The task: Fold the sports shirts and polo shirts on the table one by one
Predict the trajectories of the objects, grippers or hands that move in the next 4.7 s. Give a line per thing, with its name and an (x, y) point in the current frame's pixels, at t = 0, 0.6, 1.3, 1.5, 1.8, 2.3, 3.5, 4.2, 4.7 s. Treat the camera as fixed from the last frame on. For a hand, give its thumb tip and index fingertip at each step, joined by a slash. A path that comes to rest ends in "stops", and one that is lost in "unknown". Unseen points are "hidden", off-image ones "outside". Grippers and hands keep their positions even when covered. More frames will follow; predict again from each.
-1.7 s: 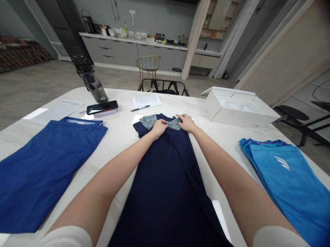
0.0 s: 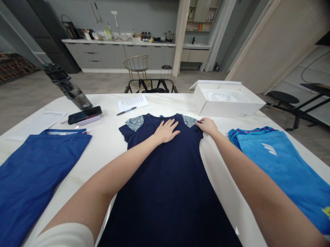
navy shirt with patterned shoulders: (165, 177) (171, 177) (162, 176) (156, 176) (157, 175) (157, 180) (148, 212) (146, 212) (152, 186)
left hand: (178, 130)/(178, 123) (185, 120)/(186, 116) (169, 105)/(170, 109) (158, 110)/(160, 113) (159, 123)/(159, 114) (169, 162)/(174, 162) outside outside outside/(179, 231)
right hand: (196, 122)/(199, 122) (200, 126)/(203, 127) (164, 111)/(168, 112) (157, 117)/(159, 117) (168, 151)/(172, 148) (182, 183)/(182, 174) outside outside (182, 206)/(184, 197)

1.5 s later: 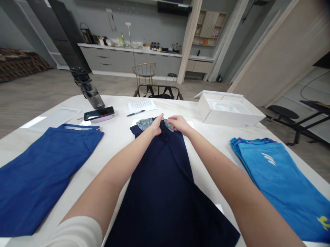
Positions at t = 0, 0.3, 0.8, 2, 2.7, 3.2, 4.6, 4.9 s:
navy shirt with patterned shoulders: (162, 175) (163, 175) (163, 179) (159, 202) (158, 203) (161, 183) (164, 176) (161, 175)
left hand: (168, 114)/(169, 118) (167, 126)/(167, 118) (175, 162)/(180, 163) outside outside outside/(184, 225) (137, 126)/(134, 127) (145, 116)/(142, 119)
right hand: (167, 121)/(169, 121) (175, 152)/(179, 150) (187, 183)/(187, 175) outside outside (188, 204)/(189, 196) (147, 123)/(146, 121) (149, 118)/(147, 118)

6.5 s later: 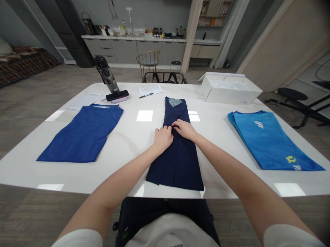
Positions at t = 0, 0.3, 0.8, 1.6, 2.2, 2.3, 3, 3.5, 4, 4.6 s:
navy shirt with patterned shoulders: (177, 137) (176, 144) (175, 141) (178, 144) (180, 153) (180, 151) (179, 148) (182, 147) (184, 147) (181, 147)
left hand: (171, 134)/(170, 131) (169, 142)/(166, 139) (164, 159)/(161, 158) (177, 178)/(174, 171) (170, 180)/(174, 177) (167, 180)/(173, 179) (162, 181)/(168, 183) (177, 144)/(172, 142) (179, 139)/(176, 140) (171, 165)/(181, 162)
right hand: (175, 127)/(172, 127) (173, 137)/(170, 136) (167, 148)/(163, 147) (175, 161)/(173, 159) (176, 179)/(176, 175) (178, 180)/(179, 178) (179, 187)/(180, 182) (178, 179)/(183, 178) (179, 183)/(184, 181) (189, 181)/(187, 183)

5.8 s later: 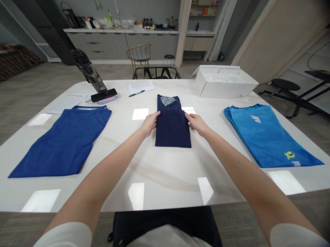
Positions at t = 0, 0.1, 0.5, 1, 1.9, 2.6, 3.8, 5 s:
navy shirt with patterned shoulders: (172, 125) (172, 124) (172, 114) (170, 117) (169, 115) (169, 115) (169, 115) (169, 118)
left hand: (163, 113)/(161, 117) (165, 117)/(161, 119) (164, 96)/(163, 97) (167, 101)/(168, 97) (168, 112)/(169, 107) (169, 124)/(169, 116) (161, 145)/(159, 135) (157, 134)/(156, 126)
right hand: (183, 114)/(186, 120) (179, 118)/(185, 123) (182, 99)/(182, 101) (170, 100)/(169, 97) (170, 109)/(170, 105) (172, 122)/(175, 114) (181, 139)/(180, 132) (185, 133)/(184, 128)

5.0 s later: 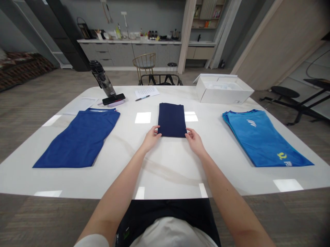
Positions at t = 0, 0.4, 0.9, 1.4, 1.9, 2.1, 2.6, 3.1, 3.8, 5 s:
navy shirt with patterned shoulders: (172, 120) (172, 121) (172, 123) (173, 127) (175, 131) (176, 134) (178, 147) (176, 147) (230, 146) (263, 137)
left hand: (160, 134)/(160, 127) (160, 135)/(161, 130) (160, 136)/(160, 134) (163, 142)/(162, 139) (165, 148)/(164, 145) (164, 152)/(164, 148) (163, 148)/(163, 144) unknown
right hand: (186, 134)/(185, 129) (183, 136)/(184, 129) (184, 136)/(184, 133) (186, 145)/(184, 136) (190, 148)/(189, 140) (190, 152)/(190, 145) (191, 150)/(192, 148) (183, 129)/(187, 130) (258, 132)/(258, 126) (267, 118)/(267, 113)

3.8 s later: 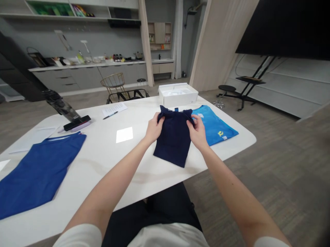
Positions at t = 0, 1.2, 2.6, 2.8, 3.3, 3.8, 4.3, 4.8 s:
navy shirt with patterned shoulders: (174, 136) (206, 125) (203, 123) stops
royal blue polo shirt: (39, 170) (39, 170) (39, 170) (27, 173) (28, 170) (123, 139) (144, 145) (144, 151)
left hand: (163, 117)/(164, 115) (194, 117)/(189, 111) (106, 154)/(109, 150) (64, 160)/(63, 156) (66, 153)/(70, 153) (170, 148)/(173, 149) (142, 137)/(137, 135) (137, 135)/(137, 136)
right hand: (188, 121)/(189, 117) (207, 110)/(207, 106) (131, 154)/(132, 155) (109, 161)/(111, 162) (106, 158)/(109, 159) (148, 129)/(150, 130) (149, 145)/(149, 143) (142, 141)/(144, 144)

